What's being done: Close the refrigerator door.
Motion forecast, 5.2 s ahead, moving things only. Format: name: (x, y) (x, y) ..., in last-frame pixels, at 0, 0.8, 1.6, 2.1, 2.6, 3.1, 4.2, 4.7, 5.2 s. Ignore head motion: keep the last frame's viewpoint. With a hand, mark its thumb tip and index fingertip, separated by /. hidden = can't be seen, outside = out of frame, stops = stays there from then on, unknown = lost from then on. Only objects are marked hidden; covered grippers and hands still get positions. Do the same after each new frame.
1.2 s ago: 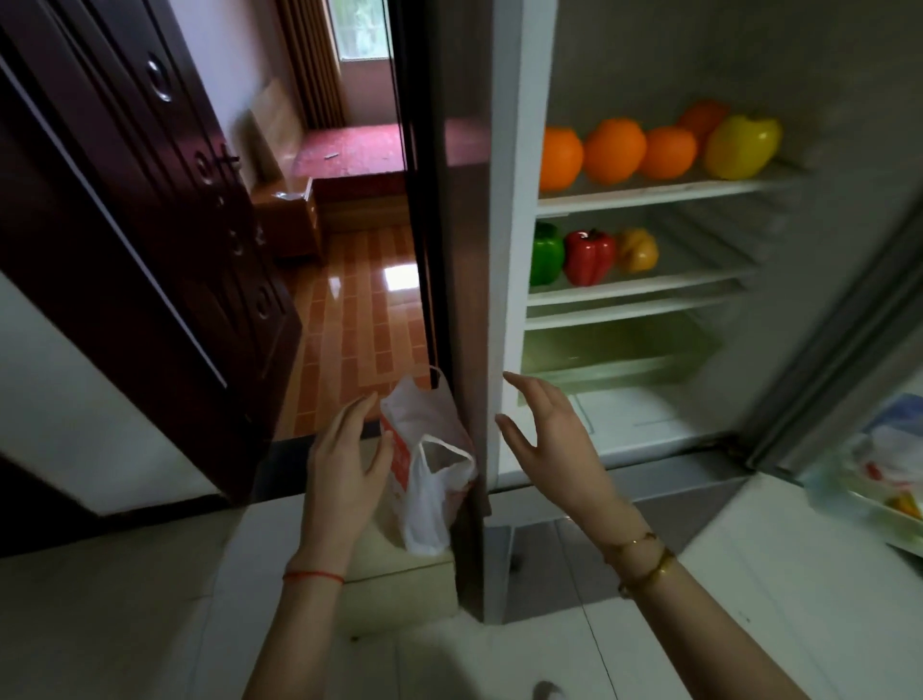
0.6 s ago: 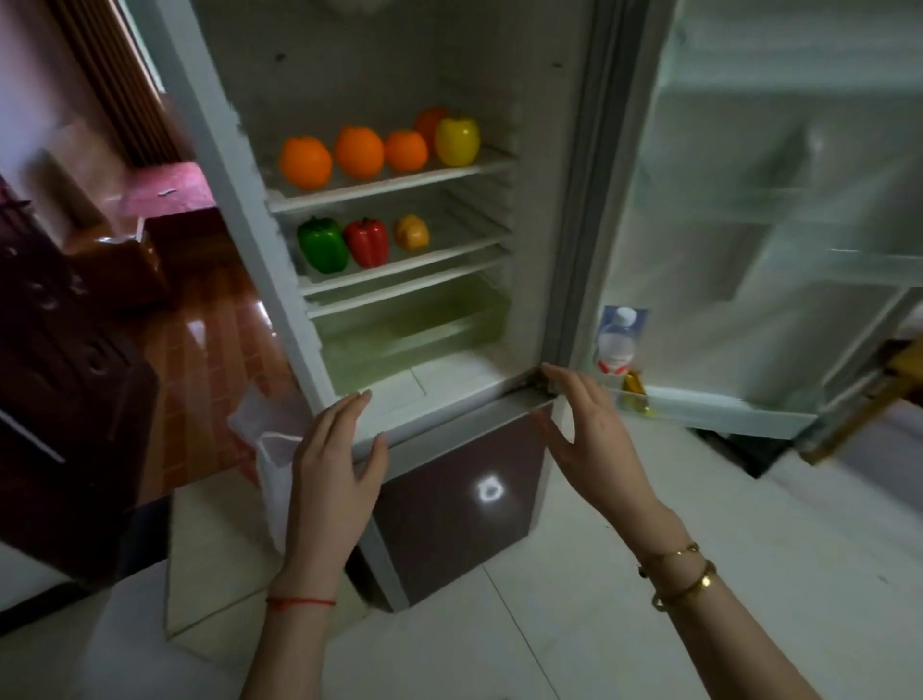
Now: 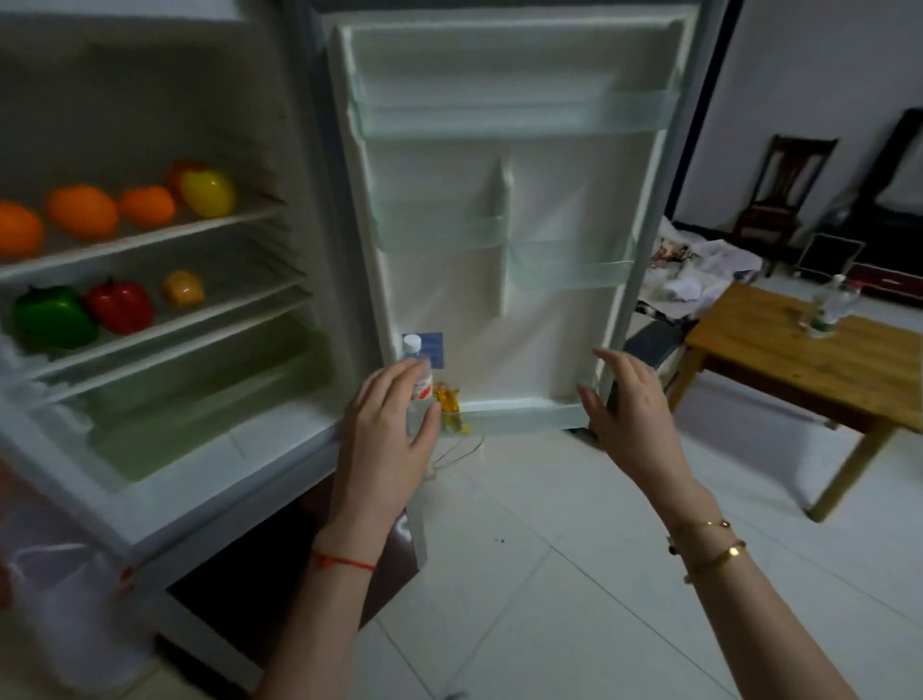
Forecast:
maroon upper refrigerator door: (505, 231) (474, 206) (472, 217) (507, 257) (489, 293) (394, 300) (209, 260) (188, 243) (189, 237)
left hand: (431, 404)/(425, 363) (615, 273)/(612, 246) (647, 303)/(640, 271) (712, 380)/(698, 333) (705, 456)/(670, 401) (572, 552)/(506, 510) (33, 610)/outside outside outside
right hand: (582, 389)/(597, 353) (661, 240)/(661, 236) (679, 253)/(668, 248) (717, 314)/(703, 293) (708, 381)/(692, 326) (555, 479)/(530, 399) (18, 509)/outside outside outside

